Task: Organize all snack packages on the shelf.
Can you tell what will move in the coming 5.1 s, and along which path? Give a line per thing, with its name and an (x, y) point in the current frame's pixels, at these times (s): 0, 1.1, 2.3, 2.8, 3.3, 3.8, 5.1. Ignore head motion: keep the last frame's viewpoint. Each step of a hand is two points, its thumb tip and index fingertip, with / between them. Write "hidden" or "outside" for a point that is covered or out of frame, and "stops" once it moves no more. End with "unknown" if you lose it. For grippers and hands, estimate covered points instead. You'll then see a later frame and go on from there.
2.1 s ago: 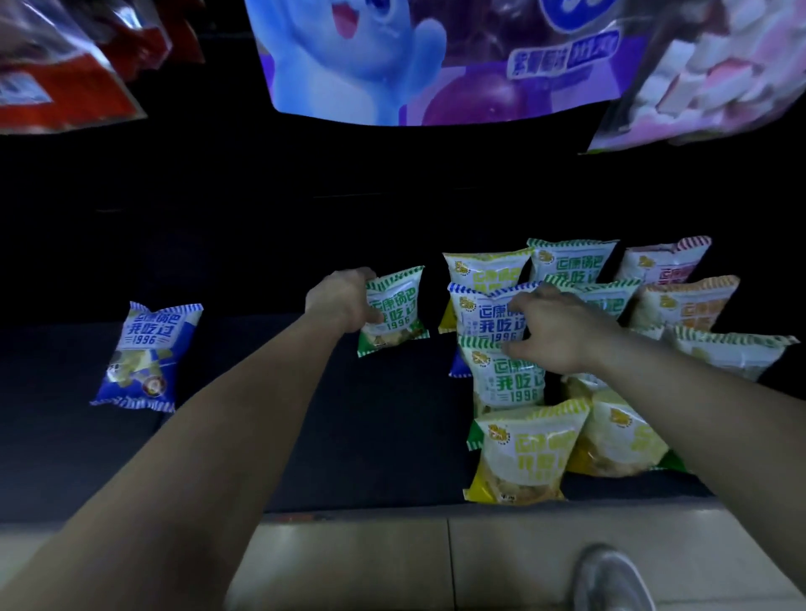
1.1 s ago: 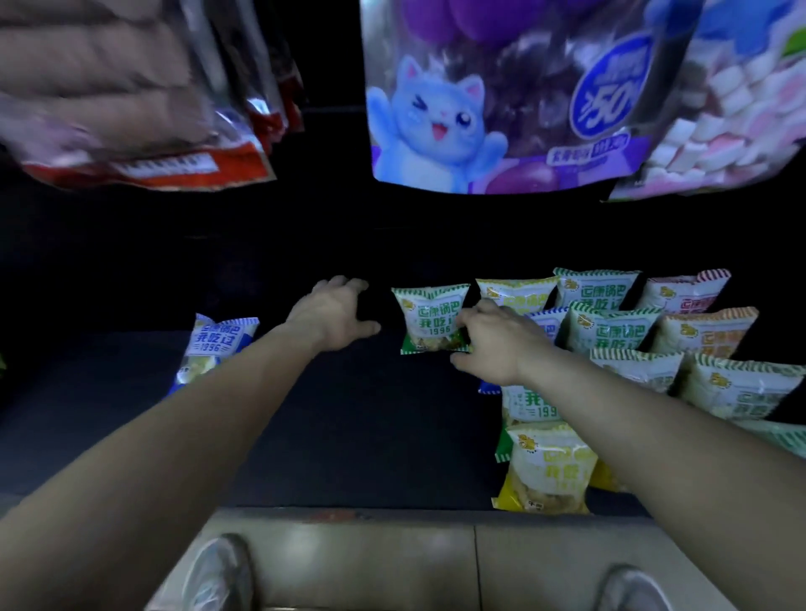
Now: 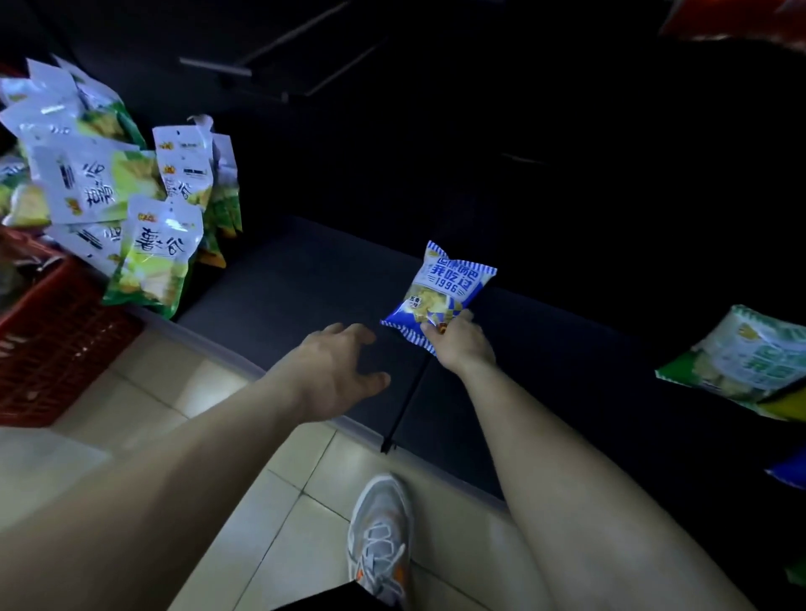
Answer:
blue and white snack bag: (438, 296) outside (777, 422) (755, 411) stops
left hand: (388, 373)/(369, 329) outside/(796, 393) outside/(801, 349) outside outside outside outside
right hand: (425, 324)/(459, 322) outside outside outside outside outside outside

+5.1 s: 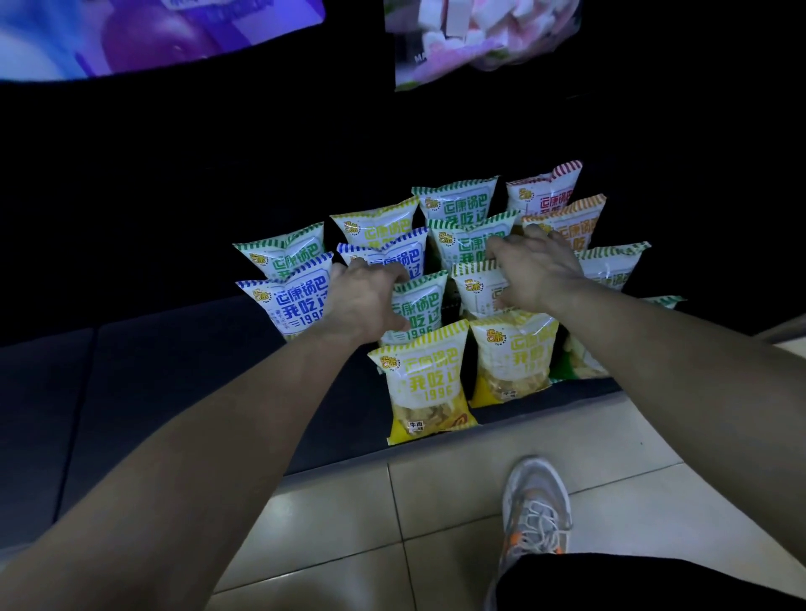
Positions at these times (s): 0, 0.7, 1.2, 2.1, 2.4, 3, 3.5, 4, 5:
blue and white snack bag: (296, 304) (296, 304) (296, 304) (296, 304) (296, 304) (296, 304) (310, 308) (318, 308) (320, 309)
yellow and white snack bag: (514, 355) (509, 358) (508, 360) (517, 356) (516, 350) (499, 374) stops
green and white snack bag: (593, 352) (593, 352) (593, 352) (615, 347) (615, 345) (619, 325) stops
left hand: (412, 324)/(403, 275) (453, 398)/(431, 325) (444, 397)/(433, 331) (526, 369)/(520, 306) (521, 364)/(524, 302) (527, 327)/(496, 263) (316, 311)/(278, 262) (306, 314)/(286, 273) (297, 285)/(259, 243)
right hand: (494, 307)/(495, 256) (522, 372)/(506, 303) (525, 368)/(506, 310) (605, 349)/(593, 294) (599, 353)/(588, 292) (566, 288)/(582, 253) (383, 280)/(390, 232) (362, 267)/(366, 234) (328, 274)/(324, 232)

